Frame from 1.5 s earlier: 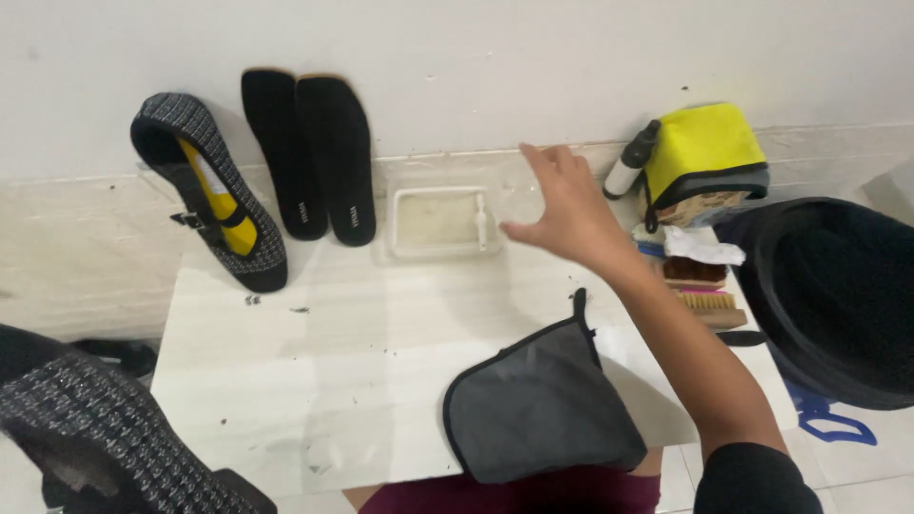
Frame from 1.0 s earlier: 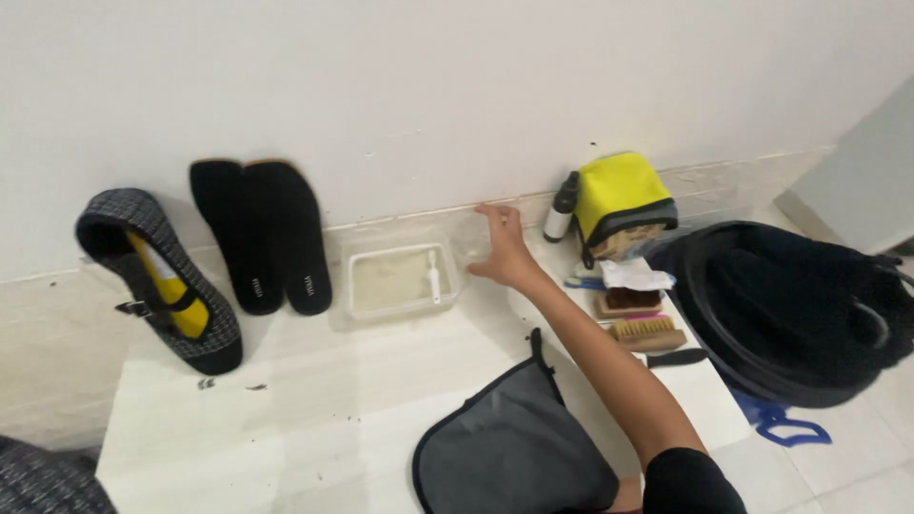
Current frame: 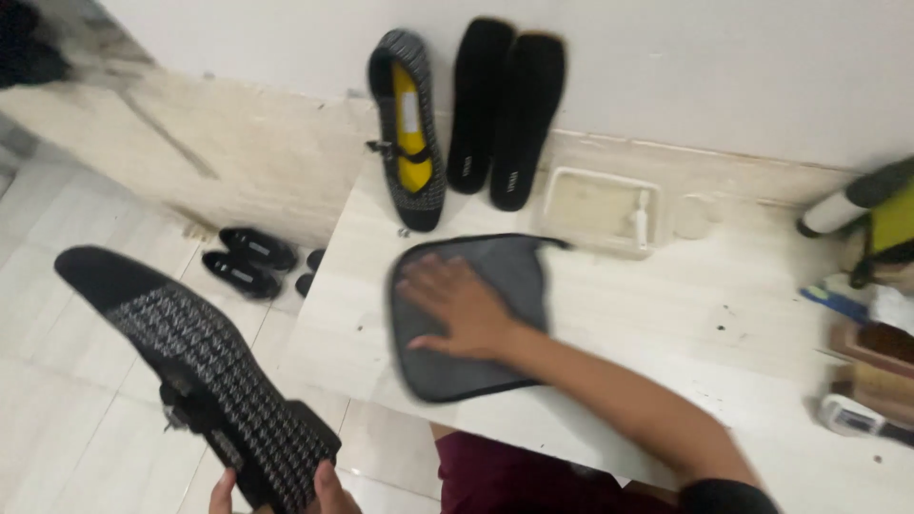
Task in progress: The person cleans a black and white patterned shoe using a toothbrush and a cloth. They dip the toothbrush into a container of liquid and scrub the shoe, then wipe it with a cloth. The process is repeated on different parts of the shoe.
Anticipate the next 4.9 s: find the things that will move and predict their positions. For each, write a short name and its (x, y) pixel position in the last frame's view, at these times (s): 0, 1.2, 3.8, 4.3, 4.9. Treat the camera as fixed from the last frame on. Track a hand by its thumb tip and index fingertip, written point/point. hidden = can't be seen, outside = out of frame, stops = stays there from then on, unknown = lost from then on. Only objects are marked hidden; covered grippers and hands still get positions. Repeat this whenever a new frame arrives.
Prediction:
black and white patterned shoe: (207, 383) (604, 381) hidden hidden (557, 358)
gray cloth with black trim: (471, 314) (625, 393) stops
crumpled white rag: (894, 310) (894, 310) (909, 314) outside outside
left hand: (319, 457)/(227, 473) (554, 423)/(573, 393) unknown
right hand: (414, 346)/(402, 287) (708, 400)/(741, 339) outside outside (684, 278)/(696, 244)

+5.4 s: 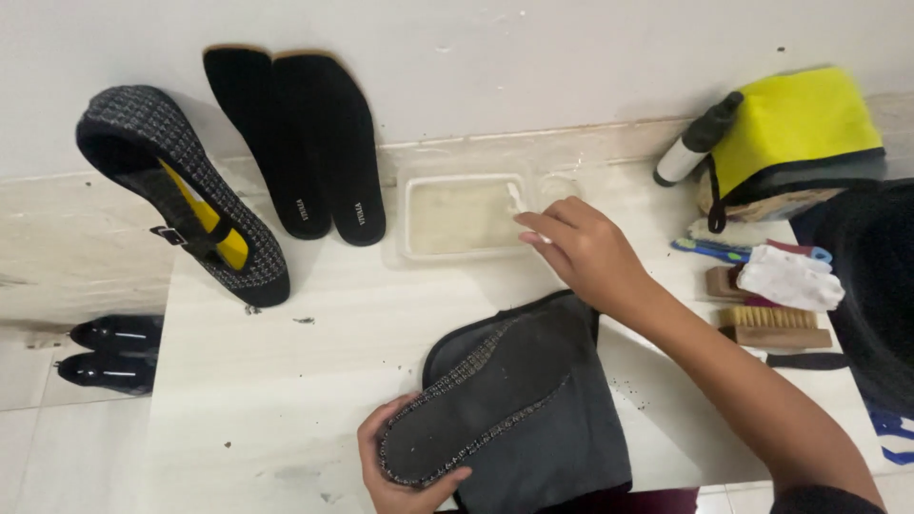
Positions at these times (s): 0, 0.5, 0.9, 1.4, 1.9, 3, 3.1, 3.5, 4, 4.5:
black and white patterned shoe: (478, 400) (489, 404) (490, 404) (488, 399) (492, 386) stops
patterned shoe with yellow lining: (186, 196) (186, 196) (186, 196) (186, 196) (186, 196) (218, 253) (178, 220) (189, 135) (178, 141) (187, 152)
white toothbrush: (526, 211) (605, 166) (595, 188) (635, 170) (595, 228) (589, 253) (585, 254) (583, 261) (584, 258) (615, 222)
left hand: (472, 467)/(402, 402) (477, 469)/(418, 407) (476, 469)/(419, 409) (472, 465)/(415, 407) (468, 478)/(404, 393) (172, 259)/(152, 224) (138, 245)/(109, 201) (158, 174)/(107, 118) (175, 187)/(79, 113) (254, 313)/(180, 251)
right hand: (528, 235)/(519, 220) (614, 169)/(608, 174) (605, 190)/(594, 184) (663, 187)/(649, 170) (628, 235)/(617, 231) (619, 262)/(604, 259) (616, 265)/(601, 262) (611, 268)/(597, 267) (612, 268)/(598, 265) (640, 234)/(634, 219)

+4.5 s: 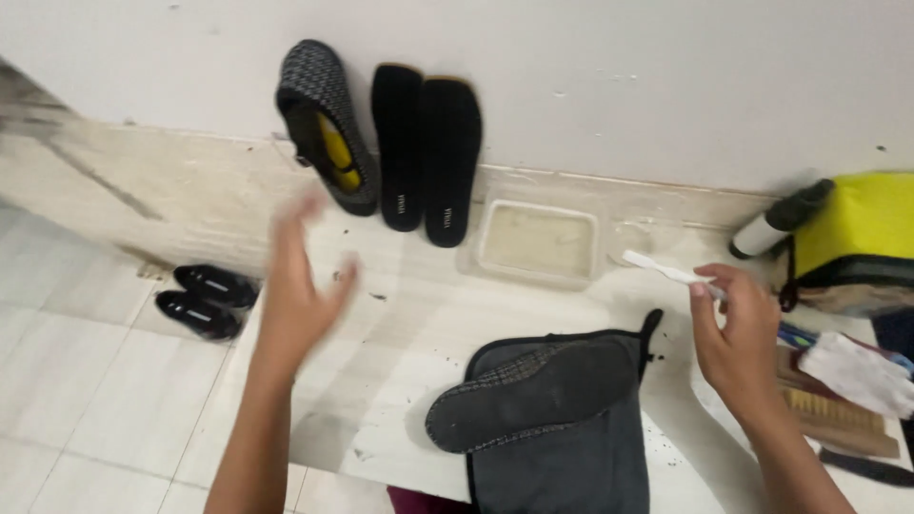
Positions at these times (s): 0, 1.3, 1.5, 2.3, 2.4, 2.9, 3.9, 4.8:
black and white patterned shoe: (531, 395) (533, 409) (536, 414) (526, 447) (528, 440) (533, 442) stops
white toothbrush: (677, 274) (650, 301) (623, 365) (577, 422) (610, 362) (556, 424) (613, 340) (626, 349)
left hand: (356, 266)/(319, 205) (510, 470)/(481, 397) (525, 480)/(490, 402) (461, 496)/(468, 462) (459, 510)/(466, 460) (471, 510)/(474, 473) (474, 503)/(477, 472) (469, 491)/(476, 468)
right hand: (699, 286)/(696, 273) (690, 288)/(680, 297) (626, 331)/(652, 349) (599, 356)/(618, 382) (619, 329)/(637, 356) (577, 351)/(602, 382) (620, 318)/(628, 340) (642, 324)/(647, 349)

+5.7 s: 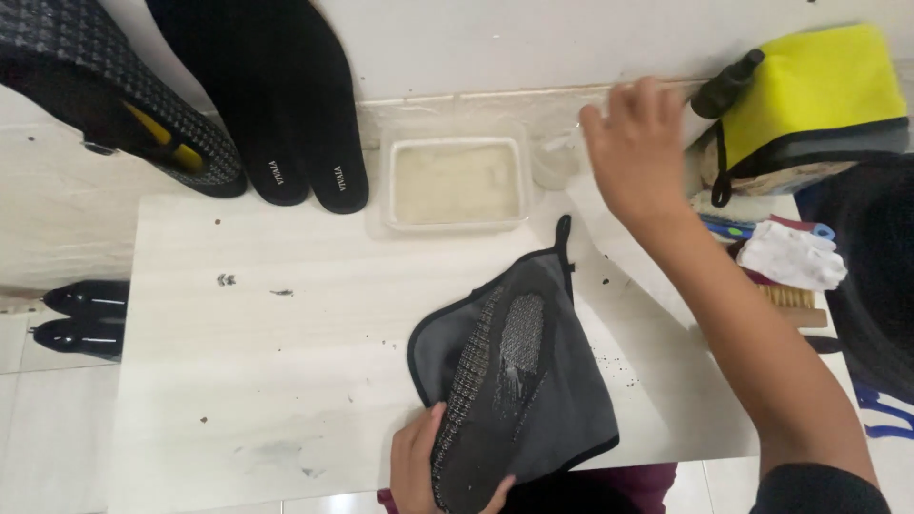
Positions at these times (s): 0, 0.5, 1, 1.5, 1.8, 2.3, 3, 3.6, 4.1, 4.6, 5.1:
black and white patterned shoe: (493, 385) (504, 391) (500, 391) (498, 392) (499, 390) (496, 389) (494, 386) (496, 385) (477, 403) (470, 407) (471, 411)
white toothbrush: (578, 140) (567, 271) (561, 274) (525, 362) (524, 361) (543, 321) (556, 374) (549, 345) (577, 153) (578, 254) (555, 336)
left hand: (514, 473)/(438, 408) (479, 457)/(467, 431) (500, 470)/(465, 432) (496, 468)/(461, 428) (505, 470)/(462, 426) (468, 457)/(451, 427) (499, 457)/(447, 416) (500, 459)/(448, 422) (415, 440)/(406, 467) (407, 465)/(406, 451) (409, 468)/(405, 474)
right hand: (620, 128)/(611, 122) (596, 255)/(586, 263) (573, 287)/(566, 294) (547, 326)/(570, 332) (547, 324)/(569, 337) (559, 313)/(576, 331) (581, 343)/(599, 355) (582, 324)/(586, 339) (629, 147)/(607, 146) (583, 252)/(606, 251) (555, 339)/(575, 336)

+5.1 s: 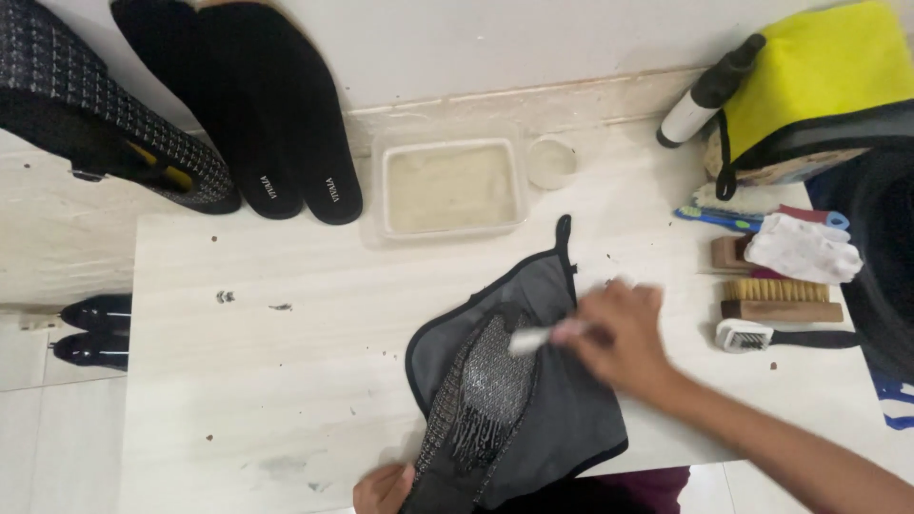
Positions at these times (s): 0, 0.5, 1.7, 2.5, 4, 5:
white toothbrush: (551, 336) (567, 321) (526, 328) (522, 402) (501, 387) (557, 308)
left hand: (414, 471)/(410, 476) (406, 467)/(401, 491) (413, 459)/(418, 472) (429, 472)/(420, 469) (429, 477)/(422, 460) (422, 474)/(421, 469)
right hand: (551, 339)/(572, 335) (563, 345)/(581, 348) (535, 314)/(550, 324) (538, 377)/(558, 376) (538, 345)/(526, 361) (564, 322)/(569, 331)

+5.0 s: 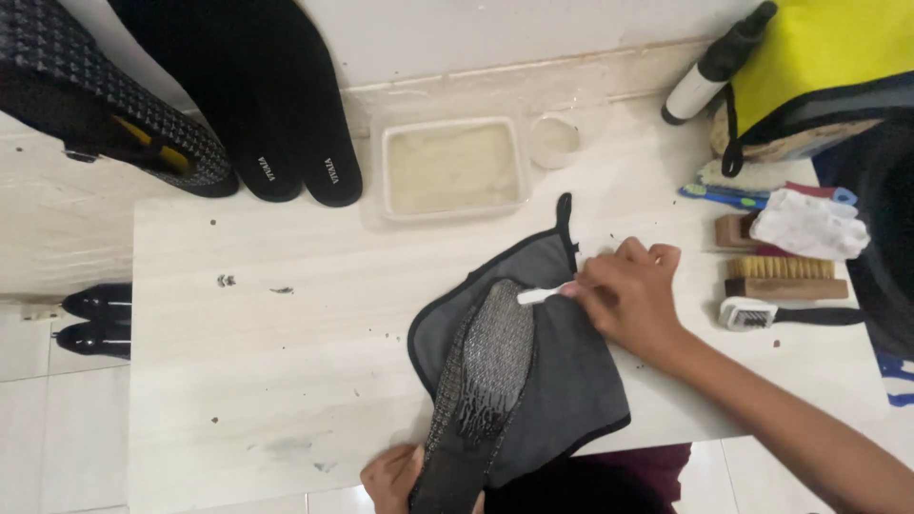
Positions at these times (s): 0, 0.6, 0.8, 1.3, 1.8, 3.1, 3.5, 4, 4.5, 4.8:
white toothbrush: (557, 293) (532, 253) (504, 156) (460, 151) (501, 201) (510, 423) (481, 390) (504, 465) (512, 471) (500, 441)
left hand: (425, 459)/(423, 455) (422, 457)/(423, 450) (419, 452)/(420, 447) (419, 444)/(420, 447) (419, 444)/(420, 452) (469, 482)/(415, 450) (474, 486)/(417, 455) (474, 489)/(415, 455) stops
right hand: (565, 306)/(569, 315) (556, 245)/(560, 258) (530, 142)/(538, 154) (525, 154)/(500, 155) (511, 201)/(539, 205) (527, 397)/(553, 403) (484, 378)/(523, 391) (548, 473)/(532, 465) (563, 494)/(537, 472) (542, 446)/(539, 445)

